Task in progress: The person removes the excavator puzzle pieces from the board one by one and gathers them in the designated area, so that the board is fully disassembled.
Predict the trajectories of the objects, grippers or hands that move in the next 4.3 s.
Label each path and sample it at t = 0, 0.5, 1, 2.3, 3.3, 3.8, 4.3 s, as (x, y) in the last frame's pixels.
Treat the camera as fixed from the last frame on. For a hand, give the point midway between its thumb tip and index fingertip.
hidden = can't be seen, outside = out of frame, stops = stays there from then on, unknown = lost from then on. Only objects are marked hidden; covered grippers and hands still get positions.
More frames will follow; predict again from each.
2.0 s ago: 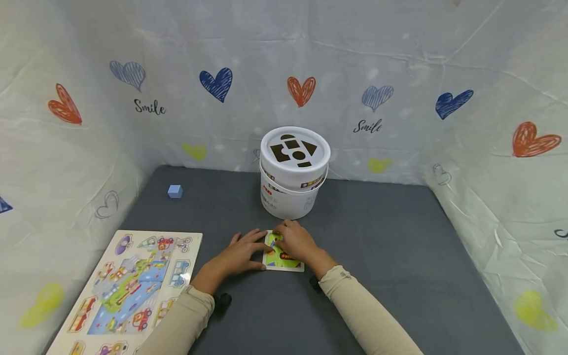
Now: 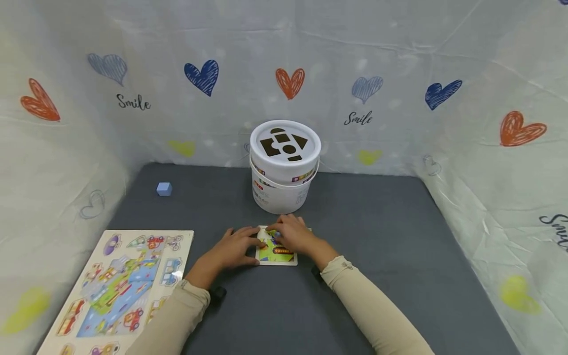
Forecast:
green and blue top-edge puzzle piece: (275, 233) (275, 233) (275, 234) (276, 233) (275, 233) (276, 232) (320, 232)
right hand: (268, 236) (271, 235) (271, 235) (273, 230) (274, 230) (272, 228) (317, 227)

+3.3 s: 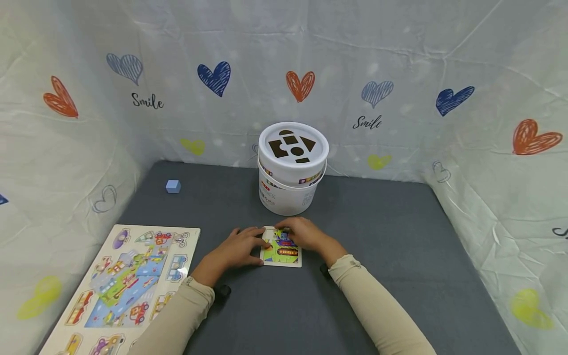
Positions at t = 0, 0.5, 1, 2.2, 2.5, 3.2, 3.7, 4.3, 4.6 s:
green and blue top-edge puzzle piece: (280, 234) (282, 233) (325, 235) hidden hidden (326, 236) stops
green and blue top-right corner puzzle piece: (295, 236) (295, 236) (295, 236) (295, 236) (296, 235) (339, 239) stops
right hand: (279, 231) (278, 229) (322, 229) (288, 239) (290, 234) (338, 236) (304, 234) (271, 244) (271, 243)

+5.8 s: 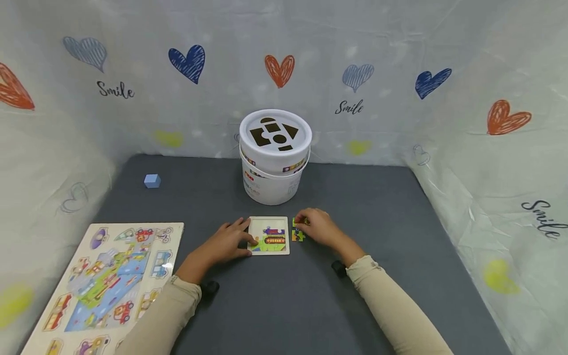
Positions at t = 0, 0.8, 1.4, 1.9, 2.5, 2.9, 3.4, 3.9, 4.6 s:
purple and orange center puzzle piece: (269, 235) (269, 232) (312, 232) (315, 236) stops
purple and orange right-edge puzzle piece: (280, 235) (280, 235) (280, 235) (280, 235) (279, 236) (289, 230) (330, 237) stops
right hand: (291, 227) (265, 229) (309, 225) (302, 228) (280, 237) (294, 228) (330, 233) (284, 234) (256, 240)

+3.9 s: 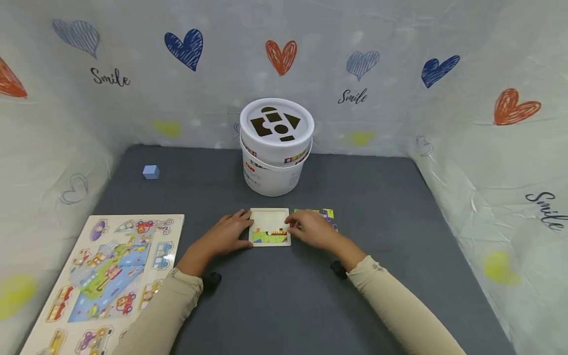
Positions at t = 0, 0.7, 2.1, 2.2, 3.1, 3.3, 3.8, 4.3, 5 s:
green and blue bottom-left corner puzzle piece: (257, 238) (258, 237) hidden hidden (300, 246) stops
green bottom-edge puzzle piece: (270, 239) hidden (269, 237) (269, 237) (270, 236) (294, 233) (318, 247) stops
right hand: (286, 226) (258, 232) (268, 233) (268, 235) (270, 230) (294, 227) (318, 243) (294, 232) (289, 226)

